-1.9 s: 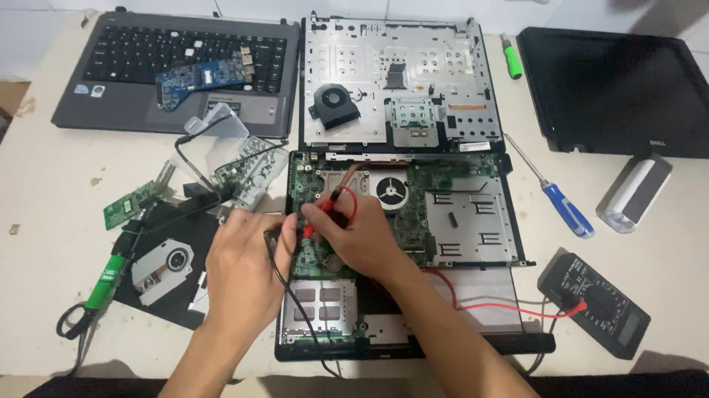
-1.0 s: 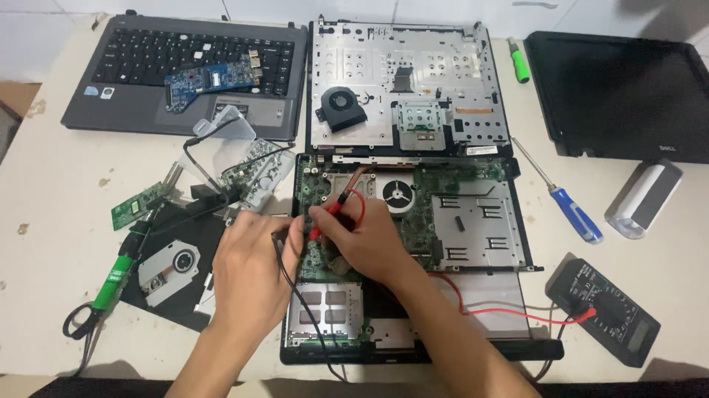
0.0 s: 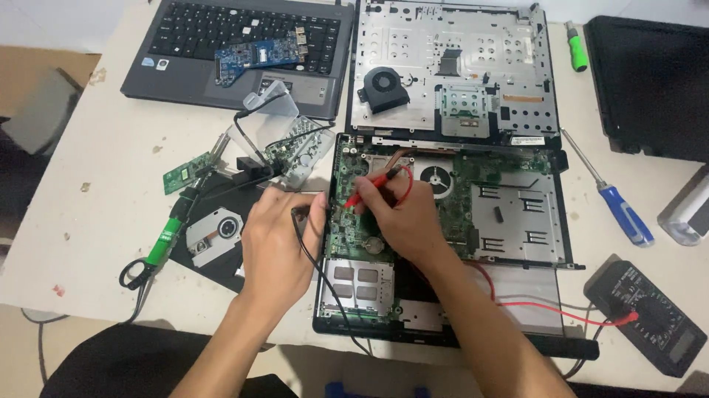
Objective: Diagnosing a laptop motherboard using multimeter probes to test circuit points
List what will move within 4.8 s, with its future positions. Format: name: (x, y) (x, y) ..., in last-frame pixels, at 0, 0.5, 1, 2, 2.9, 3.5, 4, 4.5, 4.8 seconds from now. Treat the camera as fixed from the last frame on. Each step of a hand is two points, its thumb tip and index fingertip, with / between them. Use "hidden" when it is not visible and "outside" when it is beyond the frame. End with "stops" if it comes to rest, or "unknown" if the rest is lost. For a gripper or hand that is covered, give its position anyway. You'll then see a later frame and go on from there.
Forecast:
left hand: (324, 199)/(320, 210) (322, 200)/(322, 212) (319, 198)/(320, 212) (317, 189)/(319, 204) (318, 192)/(315, 205) (317, 188)/(316, 208) (318, 191)/(318, 210) (319, 188)/(317, 208) (314, 187)/(317, 206)

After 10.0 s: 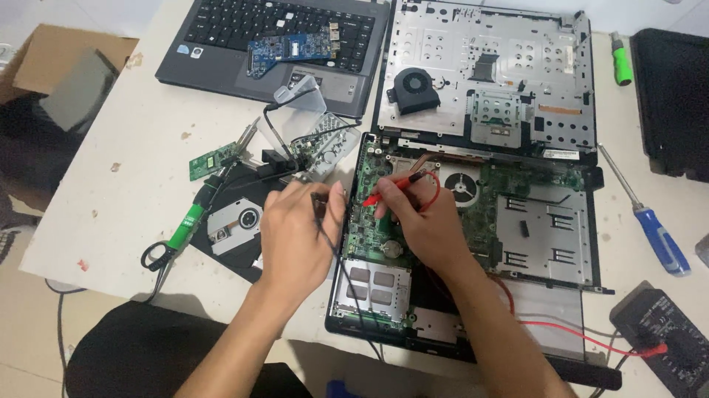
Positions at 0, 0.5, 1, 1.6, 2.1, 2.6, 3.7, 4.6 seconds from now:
red multimeter probe: (391, 190) (392, 190) (392, 190) (391, 189) (389, 188) (390, 188) (395, 185) (402, 156)
black multimeter probe: (328, 198) (331, 199) (323, 198) (326, 198) (337, 201) (336, 200) (326, 198) (354, 183)
left hand: (338, 188)/(337, 208) (343, 188)/(340, 207) (331, 183)/(334, 205) (339, 185)/(341, 203) (351, 189)/(348, 207) (350, 187)/(349, 207) (342, 185)/(343, 202) (363, 182)/(366, 170)
right hand: (384, 183)/(374, 192) (386, 180)/(373, 190) (385, 184)/(374, 194) (386, 181)/(376, 191) (382, 179)/(373, 195) (385, 180)/(375, 195) (389, 177)/(380, 190) (398, 152)/(389, 166)

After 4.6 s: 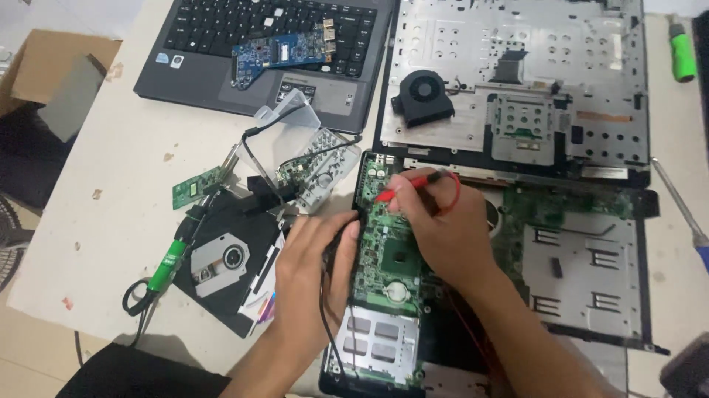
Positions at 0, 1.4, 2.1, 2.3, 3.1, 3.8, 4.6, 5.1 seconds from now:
red multimeter probe: (407, 186) (416, 184) (439, 195) (551, 238) (572, 286) (517, 290) (510, 261) (515, 259)
black multimeter probe: (345, 230) (367, 230) (356, 235) (364, 240) (386, 267) (435, 292) (433, 289) (407, 277)
left hand: (354, 231)/(360, 211) (376, 242)/(365, 208) (369, 239)/(368, 220) (376, 252)/(378, 232) (392, 257)/(402, 265) (439, 309)/(454, 278) (437, 300)/(447, 282) (419, 282)/(425, 274)
right hand: (401, 183)/(392, 196) (408, 179)/(402, 180) (428, 180)/(416, 193) (524, 234)/(517, 238) (574, 288)/(551, 281) (523, 293)/(497, 283) (506, 254)/(487, 280) (518, 257)/(493, 263)

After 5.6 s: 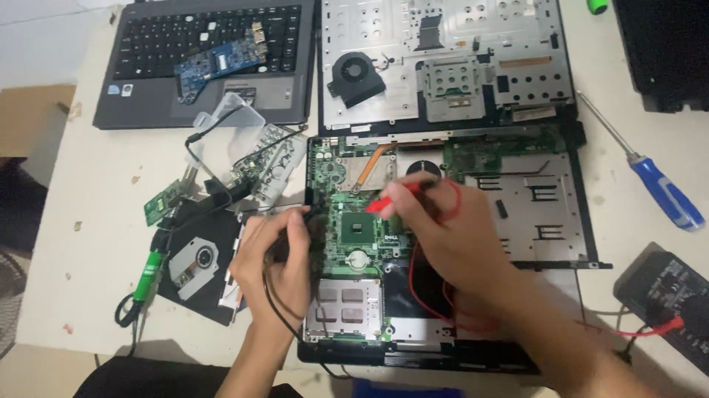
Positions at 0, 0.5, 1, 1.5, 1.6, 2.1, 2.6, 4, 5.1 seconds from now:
red multimeter probe: (397, 197) (372, 185) (382, 184) (389, 184) (390, 184) (402, 191) (401, 189) (349, 174) (350, 172)
black multimeter probe: (297, 224) (305, 226) (314, 229) (317, 236) (318, 237) (325, 240) (320, 242) (291, 230) (291, 227)
left hand: (292, 216)/(307, 214) (303, 217)/(313, 221) (320, 221)/(322, 224) (332, 224)/(334, 222) (334, 227)/(334, 222) (341, 228)/(340, 227) (337, 231)/(337, 230) (296, 211)/(302, 220) (303, 209)/(304, 211)
right hand: (395, 190)/(383, 214) (370, 175)/(363, 204) (378, 170)/(372, 198) (388, 171)/(381, 194) (385, 172)/(387, 190) (400, 177)/(391, 205) (399, 177)/(391, 200) (346, 157)/(342, 181) (347, 157)/(344, 181)

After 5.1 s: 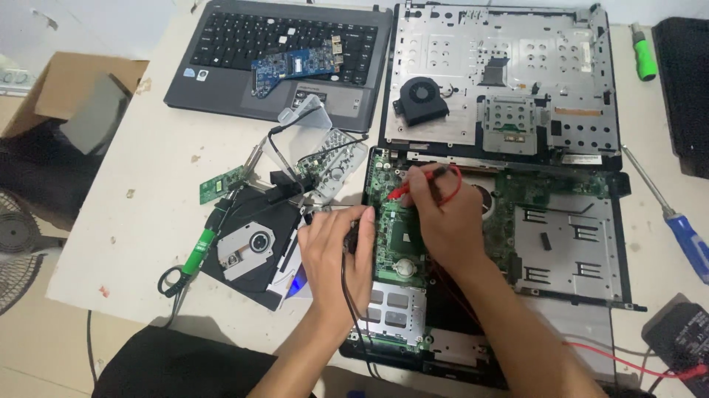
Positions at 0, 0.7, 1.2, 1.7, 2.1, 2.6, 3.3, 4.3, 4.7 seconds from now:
red multimeter probe: (414, 184) (427, 176) (425, 177) (425, 175) (424, 172) (421, 172) (418, 171) (413, 172) (418, 170)
black multimeter probe: (358, 226) (369, 210) (372, 211) (374, 206) stops
left hand: (373, 211)/(371, 213) (389, 207)/(383, 200) (388, 207)/(386, 200) (390, 206)/(387, 193) (387, 202)/(387, 190) (385, 200)/(384, 185) stops
right hand: (416, 169)/(406, 191) (427, 163)/(415, 178) (428, 165)/(415, 181) (429, 164)/(408, 186) (428, 164)/(408, 183) (424, 165)/(410, 174) (418, 167)/(408, 167) (411, 171)/(405, 166) (423, 166)/(412, 169)

